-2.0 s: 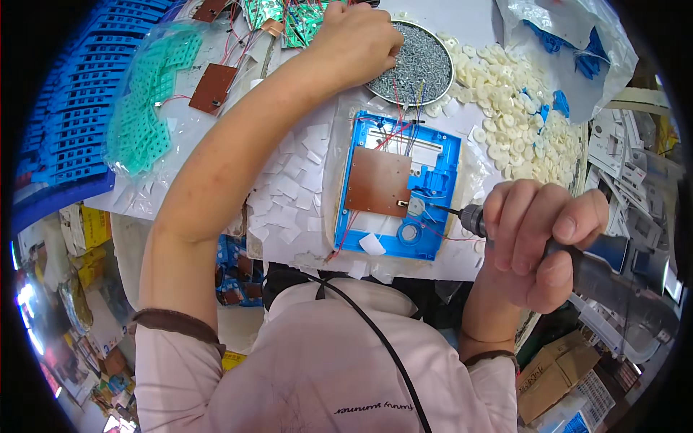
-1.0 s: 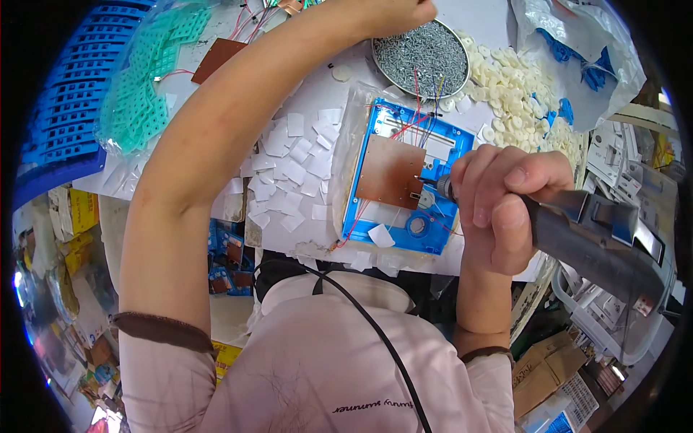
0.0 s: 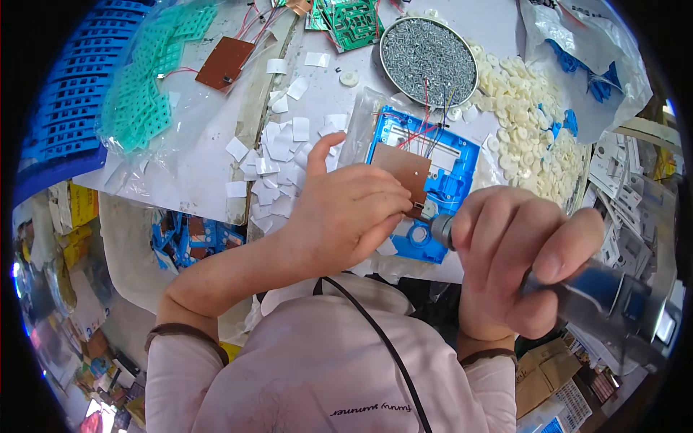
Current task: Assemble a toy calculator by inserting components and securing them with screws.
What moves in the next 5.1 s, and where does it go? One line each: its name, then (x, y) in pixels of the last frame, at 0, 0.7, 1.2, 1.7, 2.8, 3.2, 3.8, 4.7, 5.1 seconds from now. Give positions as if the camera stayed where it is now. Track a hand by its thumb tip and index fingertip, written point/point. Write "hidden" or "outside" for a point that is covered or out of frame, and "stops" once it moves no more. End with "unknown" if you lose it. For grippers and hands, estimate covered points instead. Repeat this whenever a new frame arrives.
grey electric screwdriver: (579, 294) (532, 282) (502, 291) (546, 309) (502, 191) (566, 199) (620, 257) stops
left hand: (386, 215)/(402, 207) (422, 48)/(415, 48) (428, 44)/(418, 49) (374, 227)/(380, 219) (358, 220)/(359, 212) (361, 243)/(364, 220) (373, 257)/(375, 232) (372, 225)/(378, 217) (380, 220)/(388, 215)
right hand: (539, 336)/(555, 262) (444, 290)/(483, 237) (392, 267)/(430, 249) (486, 379)/(519, 298) (393, 160)/(430, 141) (508, 178)/(512, 116) (447, 262)/(465, 240) (408, 224)/(414, 220) (407, 223)/(410, 219)

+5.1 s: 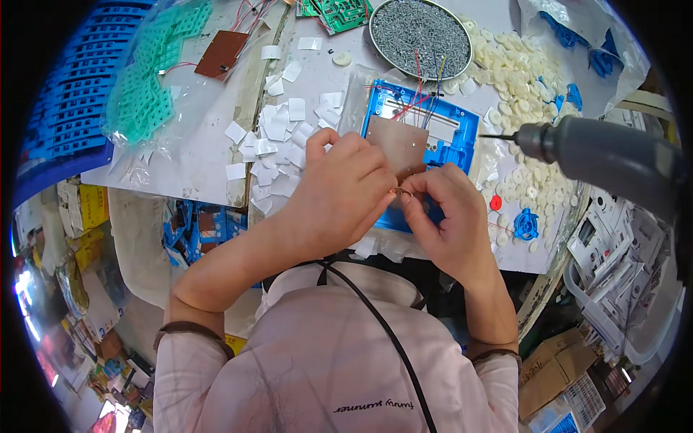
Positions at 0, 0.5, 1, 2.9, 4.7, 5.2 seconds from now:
left hand: (381, 197)/(388, 190) (376, 200)/(385, 191) (372, 195)/(384, 189) (368, 197)/(378, 190) (378, 198)/(381, 191) (368, 193)/(378, 190)
right hand: (408, 198)/(412, 194) (410, 196)/(412, 191) (409, 198)/(411, 192) (408, 200)/(410, 193) (396, 201)/(401, 190) (393, 206)/(402, 192)

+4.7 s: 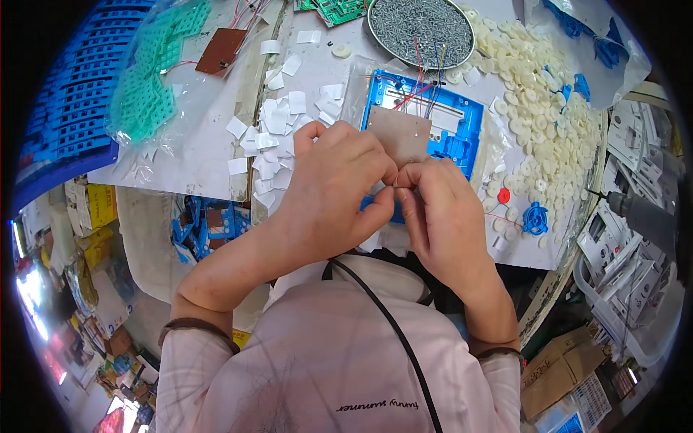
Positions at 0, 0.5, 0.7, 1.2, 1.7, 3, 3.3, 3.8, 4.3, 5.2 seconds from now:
small white square pad: hidden hidden hidden hidden hidden (410, 181) (399, 189) (389, 187) (390, 183) hidden
left hand: (380, 191)/(383, 184) (370, 185)/(380, 182) (374, 189)/(381, 184) (381, 192)/(383, 190) (380, 191)/(386, 186) (381, 191)/(390, 184) (383, 189)/(388, 184) (377, 185)/(378, 175) (376, 188)/(376, 181) (339, 226)/(333, 223)
right hand: (400, 193)/(404, 183) (396, 199)/(404, 184) (397, 198)/(407, 184) (399, 197)/(409, 187) (401, 199)/(411, 190) (411, 203)/(416, 187) (401, 210)/(404, 196) (405, 209)/(394, 191) (403, 208)/(392, 186) (382, 233)/(378, 182)

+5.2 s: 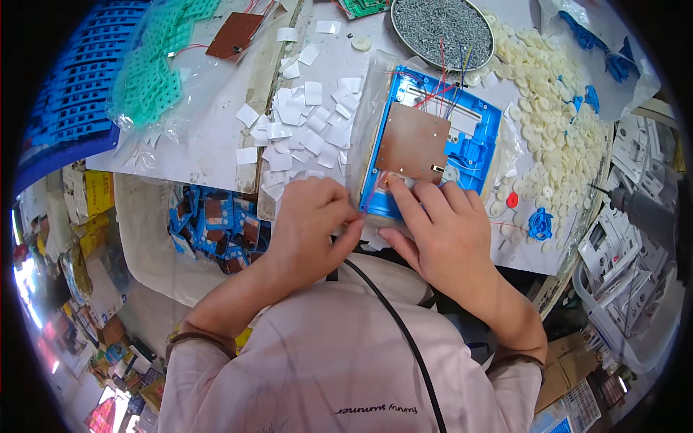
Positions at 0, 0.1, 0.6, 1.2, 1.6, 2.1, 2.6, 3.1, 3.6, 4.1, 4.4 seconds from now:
red wire pair with small black end: (363, 206) (353, 198) (391, 183) (441, 218) (448, 218) (437, 215) (424, 202) (421, 203) (431, 207) stops
small black component with red leads: (459, 84) (459, 84) (459, 84) (459, 84) (459, 84) (459, 84) (459, 84) (459, 84) (457, 85) (455, 85) (417, 94)
thin blue wire pair: (458, 89) (458, 89) (458, 89) (458, 89) (458, 89) (458, 89) (458, 89) (458, 89) (449, 86) (457, 113) (425, 149)
left hand: (349, 222)/(344, 219) (340, 215)/(332, 215) (379, 182)/(376, 184) (418, 218)/(425, 208) (420, 218)/(429, 209) (400, 229)/(414, 224) (399, 231)/(440, 229) (402, 232)/(438, 224) (397, 157)/(424, 143) (433, 95)/(427, 84) (405, 100)/(404, 88)
right hand: (392, 231)/(393, 179) (387, 234)/(387, 178) (425, 230)/(417, 188) (436, 222)/(442, 208) (453, 231)/(456, 219) (447, 231)/(453, 228) (455, 236)/(467, 219) (460, 225)/(471, 200) (439, 106)/(458, 110) (460, 125)/(461, 118) (427, 143)/(423, 131)

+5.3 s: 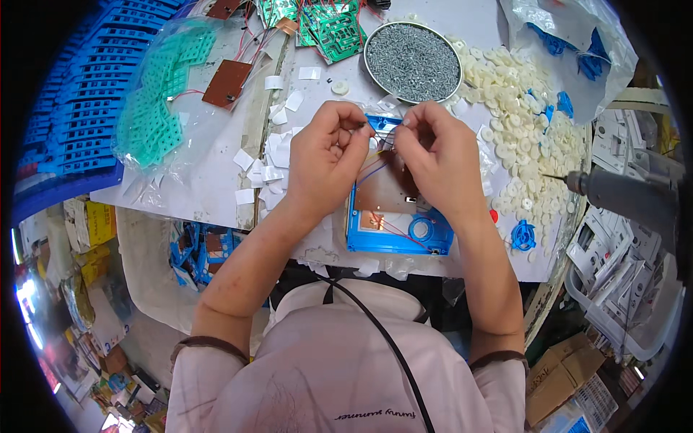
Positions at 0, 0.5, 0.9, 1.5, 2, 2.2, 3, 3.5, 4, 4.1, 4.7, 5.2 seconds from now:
thin blue wire pair: (378, 158) (416, 145) (423, 143) (423, 141) (415, 184) (421, 179) (432, 177) (431, 167) (421, 166) (421, 166) (421, 166) hidden
left hand: (364, 132)/(363, 118) (400, 150)/(413, 132) (403, 153)/(405, 148) (408, 144)/(407, 140) (412, 160)/(410, 153) (409, 164)/(409, 157) (410, 149)/(411, 139) (409, 142)/(407, 137) (413, 146)/(408, 141) (413, 147)/(408, 142) (416, 147)/(410, 143) (407, 154)/(405, 147)
right hand: (400, 135)/(404, 136) (423, 152)/(429, 144) (437, 150)/(427, 127) (433, 172)/(433, 166) (418, 200)/(419, 192) (424, 202)/(425, 187) (446, 194)/(447, 188) (446, 181)/(449, 176) (428, 171)/(429, 160) (429, 171)/(430, 162) (442, 202)/(431, 176) (430, 195)/(419, 162)

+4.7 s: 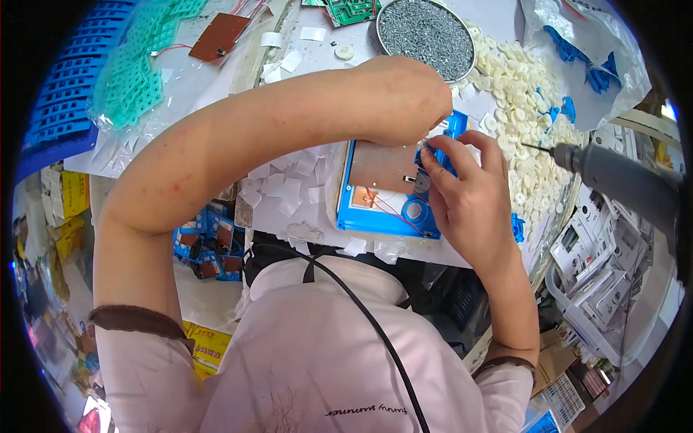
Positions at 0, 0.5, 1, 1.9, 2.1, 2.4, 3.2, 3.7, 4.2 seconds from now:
small black component with red leads: hidden hidden hidden (372, 81) (372, 81) (372, 81) (405, 99) (402, 95) (388, 90)
left hand: (418, 126)/(412, 121) (407, 131)/(405, 123) (405, 132)/(422, 127) (163, 42)/(153, 36) (187, 19)/outside (187, 34)/(189, 3) (396, 112)/(398, 95) (383, 106)/(384, 96) (377, 103)/(373, 99)
right hand: (439, 186)/(431, 158) (427, 177)/(421, 141) (429, 192)/(429, 158) (455, 199)/(453, 174) (440, 201)/(440, 179) (457, 206)/(460, 186) (412, 115)/(415, 103) (415, 117)/(418, 105) (390, 164)/(386, 151)

